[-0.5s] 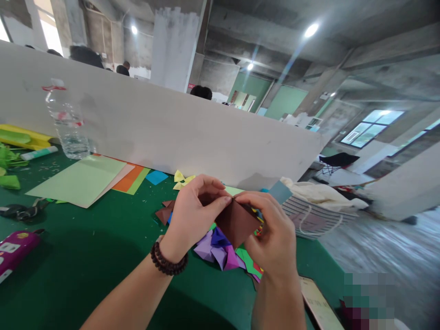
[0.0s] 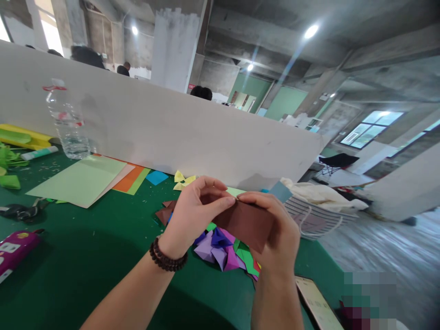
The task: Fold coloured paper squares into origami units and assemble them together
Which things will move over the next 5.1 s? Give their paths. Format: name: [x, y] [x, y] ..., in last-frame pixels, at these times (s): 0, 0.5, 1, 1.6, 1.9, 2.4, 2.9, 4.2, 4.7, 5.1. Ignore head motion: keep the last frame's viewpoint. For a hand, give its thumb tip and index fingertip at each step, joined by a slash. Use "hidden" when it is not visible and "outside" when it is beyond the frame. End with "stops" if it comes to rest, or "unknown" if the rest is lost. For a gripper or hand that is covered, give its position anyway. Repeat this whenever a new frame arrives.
brown origami paper: [242, 221] [244, 223] [242, 198] [232, 201] [235, 200] [236, 200] [236, 212] [242, 211] [239, 212] [236, 213]
left hand: [235, 198]/[227, 191] [230, 201]/[234, 208] [233, 201]/[231, 182] [215, 192]/[223, 180] [217, 201]/[237, 185] [228, 205]/[241, 179] [224, 206]/[237, 184] [231, 212]/[248, 198] [226, 204]/[237, 206] [230, 201]/[235, 201]
right hand: [242, 216]/[242, 203] [241, 216]/[239, 204] [250, 198]/[249, 196] [250, 210]/[246, 207] [251, 209]/[244, 204] [246, 205]/[244, 202] [236, 202]/[237, 201] [239, 209]/[241, 205] [244, 207]/[251, 191] [246, 204]/[246, 200]

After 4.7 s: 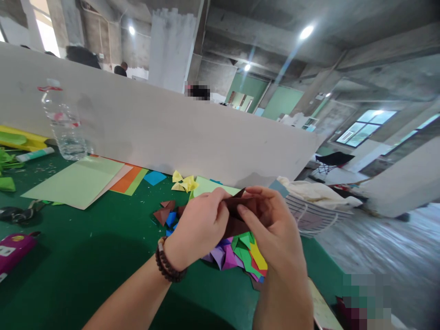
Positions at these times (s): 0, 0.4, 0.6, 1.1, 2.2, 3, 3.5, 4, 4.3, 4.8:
brown origami paper: [236, 212] [232, 212] [235, 214] [231, 212] [233, 206] [234, 194] [226, 196] [236, 190] [243, 188] [238, 186]
left hand: [222, 204]/[234, 206] [226, 201]/[231, 201] [227, 200]/[232, 200] [226, 194]/[225, 191] [232, 199]/[238, 181] [230, 200]/[232, 186] [222, 197]/[228, 193] [230, 190]/[227, 182] [226, 187]/[230, 179] [222, 191]/[229, 183]
right hand: [240, 206]/[247, 191] [242, 204]/[242, 199] [247, 205]/[248, 206] [244, 210]/[236, 211] [236, 202]/[241, 212] [246, 193]/[240, 193] [234, 199]/[238, 202] [245, 192]/[238, 194] [257, 187]/[241, 194] [247, 191]/[248, 173]

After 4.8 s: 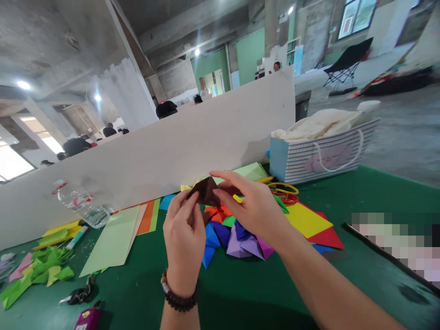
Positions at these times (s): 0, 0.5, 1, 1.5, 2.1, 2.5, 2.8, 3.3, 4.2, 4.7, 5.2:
brown origami paper: [206, 192] [209, 193] [209, 191] [210, 193] [211, 193] [218, 215] [221, 216] [217, 206] [211, 212] [207, 216] [215, 215]
left hand: [195, 204]/[200, 193] [195, 203]/[199, 194] [198, 205]/[203, 194] [200, 205]/[205, 194] [199, 206]/[205, 194] [213, 228]/[224, 219] [219, 229]/[219, 229] [216, 218]/[221, 219] [200, 212]/[206, 205] [193, 206]/[200, 198] [209, 212]/[214, 207]
right hand: [216, 192]/[208, 175] [221, 190]/[211, 170] [211, 198]/[208, 164] [221, 200]/[205, 166] [220, 192]/[210, 172] [216, 195]/[206, 192] [214, 199]/[212, 210] [216, 192]/[209, 193] [220, 202]/[209, 204] [216, 211]/[203, 212] [220, 207]/[220, 209]

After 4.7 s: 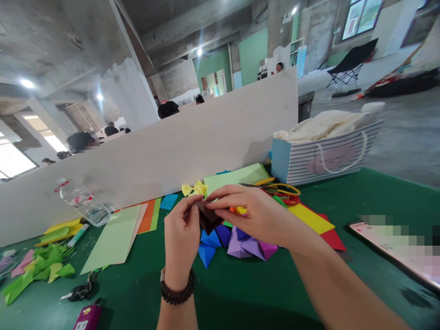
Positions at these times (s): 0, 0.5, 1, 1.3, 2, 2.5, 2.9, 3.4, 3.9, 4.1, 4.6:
brown origami paper: [209, 215] [216, 214] [212, 216] [211, 216] [203, 206] [201, 210] [204, 208] [210, 201] [207, 203] [208, 209] [203, 212]
left hand: [195, 206]/[202, 198] [211, 211]/[216, 206] [203, 207]/[206, 206] [205, 206]/[208, 205] [201, 208]/[200, 198] [201, 207]/[204, 202] [202, 208]/[204, 206] [201, 200]/[206, 221] [195, 202]/[204, 202] [194, 206]/[201, 197] [191, 206]/[199, 204]
right hand: [218, 211]/[205, 211] [222, 207]/[222, 208] [216, 203]/[212, 205] [214, 206]/[219, 213] [215, 204]/[220, 209] [210, 207]/[212, 210] [213, 209]/[212, 212] [216, 199]/[222, 204] [217, 201]/[210, 197] [218, 204]/[210, 205] [211, 206]/[206, 209]

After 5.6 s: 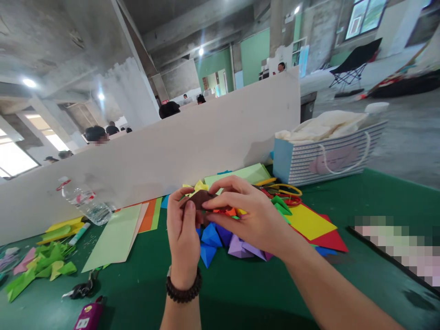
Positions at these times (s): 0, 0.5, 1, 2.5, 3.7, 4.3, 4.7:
brown origami paper: [201, 202] [213, 201] [218, 206] [213, 199] [218, 201] [215, 203] [214, 203]
left hand: [191, 200]/[192, 192] [206, 206]/[209, 198] [206, 210]/[210, 222] [196, 204]/[200, 218] [211, 213]/[210, 201] [209, 212]/[210, 197] [204, 209]/[213, 197]
right hand: [212, 213]/[205, 207] [216, 204]/[205, 192] [218, 214]/[204, 201] [218, 200]/[214, 191] [222, 198]/[219, 194] [221, 198]/[218, 196] [216, 202]/[213, 193]

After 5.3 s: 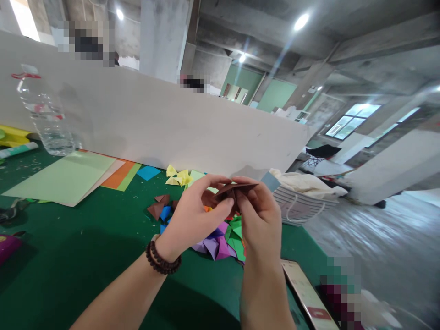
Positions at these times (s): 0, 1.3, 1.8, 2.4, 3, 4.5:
brown origami paper: [233, 192] [229, 198] [230, 208] [222, 201] [223, 200] [229, 193]
left hand: [228, 199]/[234, 185] [224, 200]/[237, 185] [227, 196]/[230, 192] [211, 189]/[217, 192] [220, 193]/[221, 195] [223, 187]/[237, 180]
right hand: [236, 190]/[232, 182] [230, 201]/[235, 198] [236, 203]/[225, 206] [225, 198]/[224, 189] [225, 195]/[224, 195] [234, 183]/[230, 178]

